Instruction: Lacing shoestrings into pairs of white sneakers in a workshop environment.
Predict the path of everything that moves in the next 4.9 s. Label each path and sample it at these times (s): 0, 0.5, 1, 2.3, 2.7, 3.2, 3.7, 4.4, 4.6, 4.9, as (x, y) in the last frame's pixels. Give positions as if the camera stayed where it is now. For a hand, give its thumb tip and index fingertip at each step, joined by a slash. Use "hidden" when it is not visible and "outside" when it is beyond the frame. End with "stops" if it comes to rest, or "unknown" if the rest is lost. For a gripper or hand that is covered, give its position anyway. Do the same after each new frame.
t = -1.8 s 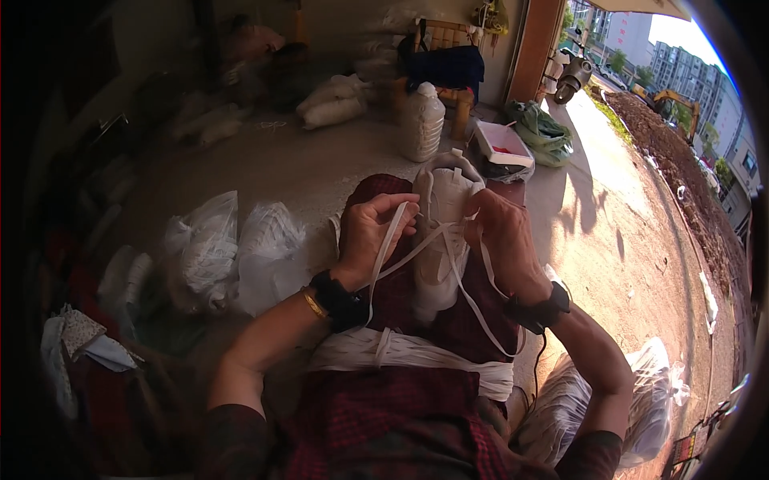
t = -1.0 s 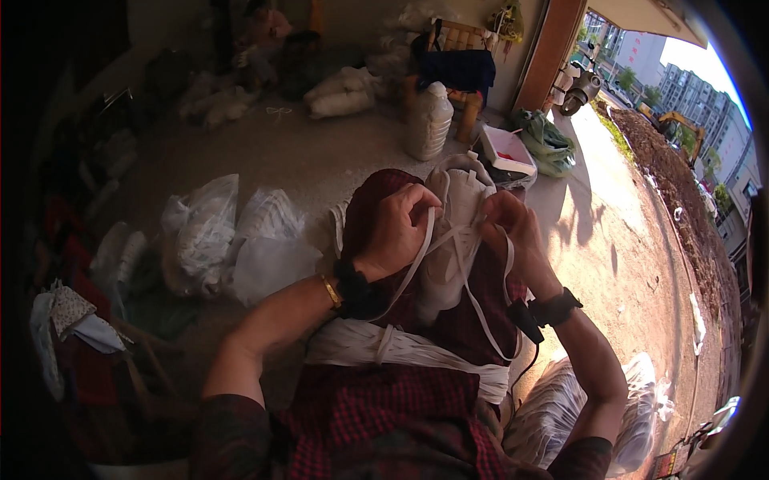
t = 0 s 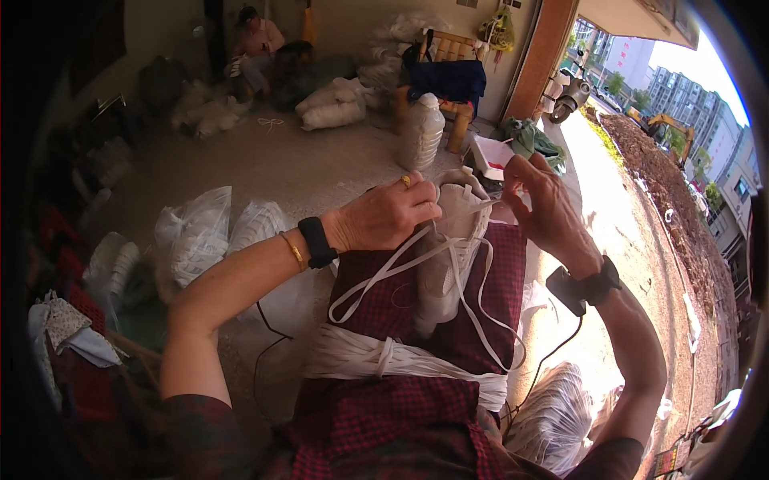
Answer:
white sneaker: (451, 242) (444, 255) (445, 246) (442, 252) (449, 244) (441, 247) (451, 246) (437, 239) (458, 252) (448, 262)
flat white shoelace: (451, 241) (453, 245) (448, 247) (441, 254) (449, 256) (458, 236) (465, 245) (457, 241) (481, 243) (465, 265)
left hand: (422, 216)/(436, 212) (505, 216)/(496, 218) (435, 221)/(431, 218) (454, 236)/(455, 201) (448, 247)/(447, 210) (419, 222)/(437, 206) (447, 255)/(461, 205) (434, 229)/(450, 195) (465, 234)/(463, 226) (460, 243)/(461, 235)
right hand: (506, 198)/(508, 189) (524, 210)/(536, 202) (461, 207)/(459, 188) (469, 232)/(464, 200) (505, 214)/(494, 192) (620, 238)/(621, 226) (502, 232)/(508, 240) (505, 304)/(504, 302) (540, 277)/(536, 275) (503, 233)/(491, 210)

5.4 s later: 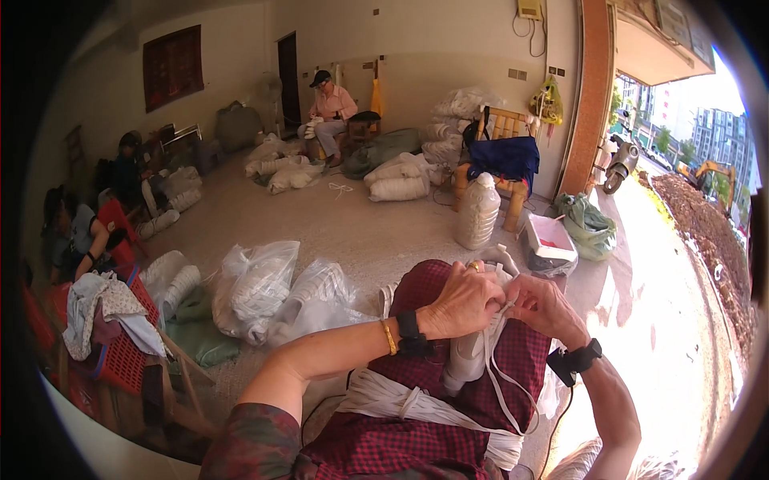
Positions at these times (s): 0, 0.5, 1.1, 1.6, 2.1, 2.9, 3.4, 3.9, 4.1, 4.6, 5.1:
white sneaker: (476, 334) (479, 309) (479, 312) (475, 322) (481, 314) (478, 316) (478, 310) (484, 317) (481, 315) (485, 317) (487, 324)
flat white shoelace: (493, 334) (487, 296) (470, 291) (468, 285) (513, 301) (497, 304) (483, 304) (476, 307) (473, 307) (477, 313) (484, 317)
left hand: (497, 305)/(500, 303) (407, 228)/(403, 229) (201, 156)/(202, 154) (206, 89)/(204, 87) (452, 237)/(455, 233) (497, 278)/(505, 268) (292, 223)/(289, 213) (490, 276)/(487, 262) (487, 274)/(484, 266) (476, 278)/(489, 263) (478, 293)/(480, 287)
right hand: (506, 315)/(515, 300) (509, 296)/(512, 298) (510, 291)/(497, 293) (466, 279)/(463, 275) (716, 204)/(707, 205) (721, 343)/(723, 329) (697, 325)/(699, 311) (505, 291)/(504, 288) (508, 295)/(509, 294) (507, 298)/(505, 298) (508, 290)/(508, 284)

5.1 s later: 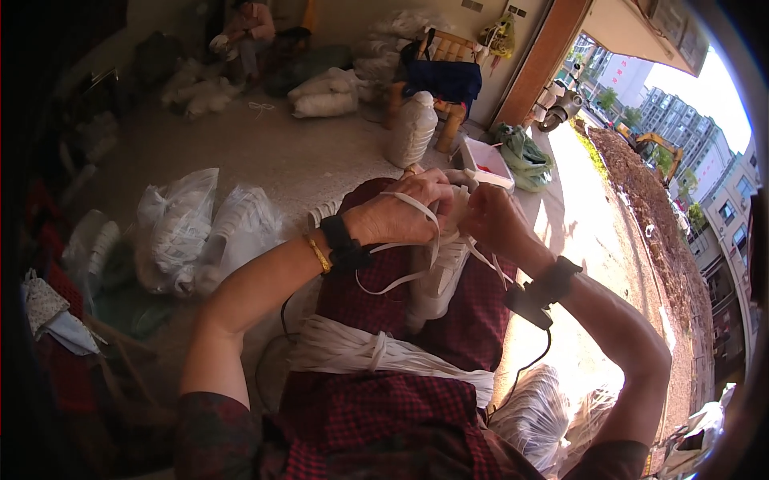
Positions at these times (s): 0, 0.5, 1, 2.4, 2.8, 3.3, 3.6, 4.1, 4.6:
white sneaker: (441, 252) (440, 257) (438, 255) (430, 249) (431, 240) (436, 240) stops
flat white shoelace: (436, 244) (434, 251) (432, 252) (419, 250) (430, 226) (450, 231) (436, 227) stops
left hand: (437, 219)/(440, 212) (436, 220)/(445, 210) (429, 222)/(436, 212) (425, 215)/(419, 212) (275, 161)/(272, 162) (160, 158)/(154, 161) (262, 152)/(260, 145) (413, 213)/(410, 198) (418, 215)/(415, 200)
right hand: (468, 216)/(467, 210) (460, 218)/(461, 217) (457, 228)/(459, 224) (452, 240)/(446, 230) (460, 231)/(459, 232) (622, 200)/(615, 210) (540, 240)/(542, 234) (461, 236)/(465, 230) (468, 240)/(467, 227)

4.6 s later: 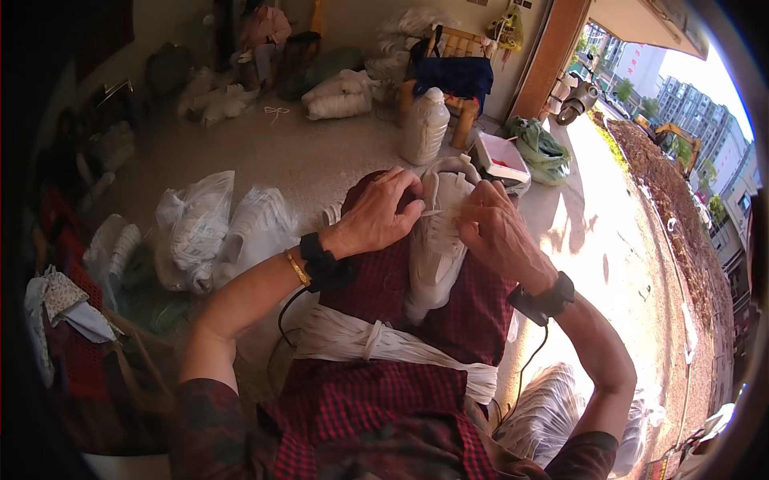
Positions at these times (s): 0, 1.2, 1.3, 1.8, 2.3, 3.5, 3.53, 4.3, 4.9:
flat white shoelace: (440, 221) (441, 217) (441, 216) (440, 215) (449, 220) (433, 227) (433, 228) (445, 232) (453, 231)
left hand: (416, 205)/(413, 191) (389, 194)/(375, 202) (373, 180)/(367, 183) (357, 190)/(363, 185) (129, 134)/(135, 124) (405, 204)/(406, 200) (405, 205)/(406, 200) (420, 211)/(419, 204) (426, 213)/(423, 201)
right hand: (467, 229)/(465, 216) (491, 232)/(493, 224) (500, 235)/(501, 229) (614, 245)/(615, 244) (695, 278)/(696, 265) (466, 222)/(473, 215) (466, 221)/(472, 213) (485, 222)/(472, 206) (486, 225)/(474, 207)

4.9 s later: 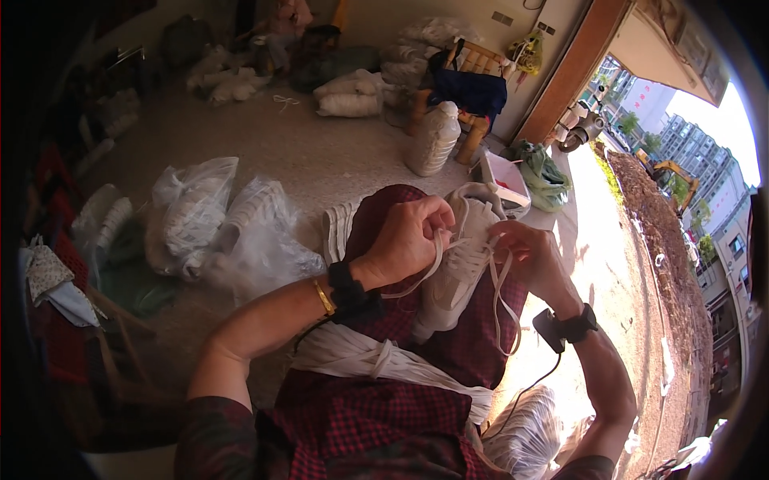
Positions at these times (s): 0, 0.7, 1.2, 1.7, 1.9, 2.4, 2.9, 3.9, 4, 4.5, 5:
white sneaker: (461, 258) (457, 260) (456, 259) (499, 256) (434, 255) (460, 192) (452, 252) (461, 264) stops
flat white shoelace: (465, 253) (463, 252) (459, 259) (499, 215) (442, 246) (441, 181) (456, 238) (475, 247) (471, 258) (467, 244) (469, 243)
left hand: (448, 235)/(447, 223) (446, 224)/(451, 223) (448, 227)/(445, 226) (502, 193)/(495, 194) (491, 192)/(484, 187) (498, 97)/(486, 89) (469, 178)/(460, 175) outside/(535, 1) (521, 96)/(515, 103) outside outside
right hand: (501, 253)/(492, 234) (499, 249)/(488, 242) (484, 245)/(488, 241) (557, 153)/(537, 135) (500, 206)/(490, 196) (500, 106)/(504, 87) (474, 190)/(477, 186) (515, 173)/(489, 172) (558, 144)/(524, 131) (481, 203)/(465, 197) (471, 198)/(474, 197)

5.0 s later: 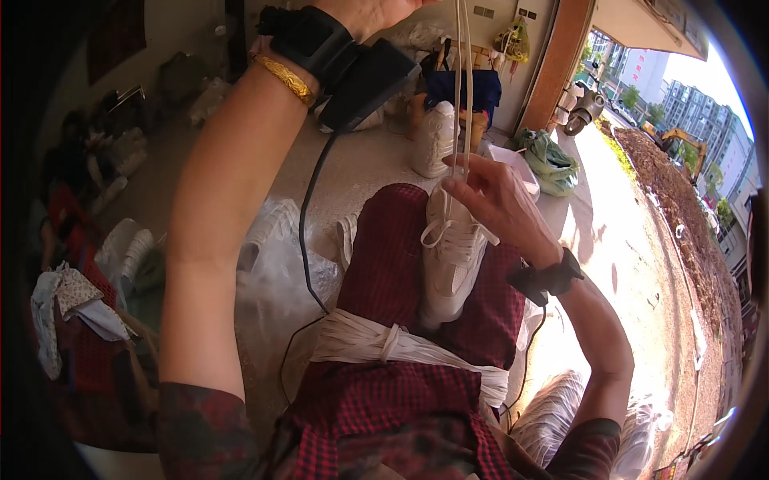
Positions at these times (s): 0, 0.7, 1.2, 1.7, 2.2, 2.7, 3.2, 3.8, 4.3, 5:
flat white shoelace: (457, 222) (463, 226) (472, 221) (459, 223) (461, 222) (462, 234) (461, 224) (455, 219) (461, 217) (494, 213)
left hand: outside (449, 189)/(447, 187) (484, 209)/(478, 215) (310, 136)/(321, 131) (369, 200)/(352, 196) (430, 212)/(423, 209) (401, 169)/(394, 171) (428, 203)/(423, 192) (453, 178)/(456, 169) (448, 216)/(462, 204)
right hand: (456, 182)/(463, 182) (517, 151)/(495, 171) (503, 141)/(481, 151) (554, 172)/(536, 176) (547, 234)/(547, 238) (489, 231)/(499, 232) (491, 225)/(490, 220) (481, 210)/(474, 197) (475, 214)/(470, 206) (670, 141)/(670, 136)

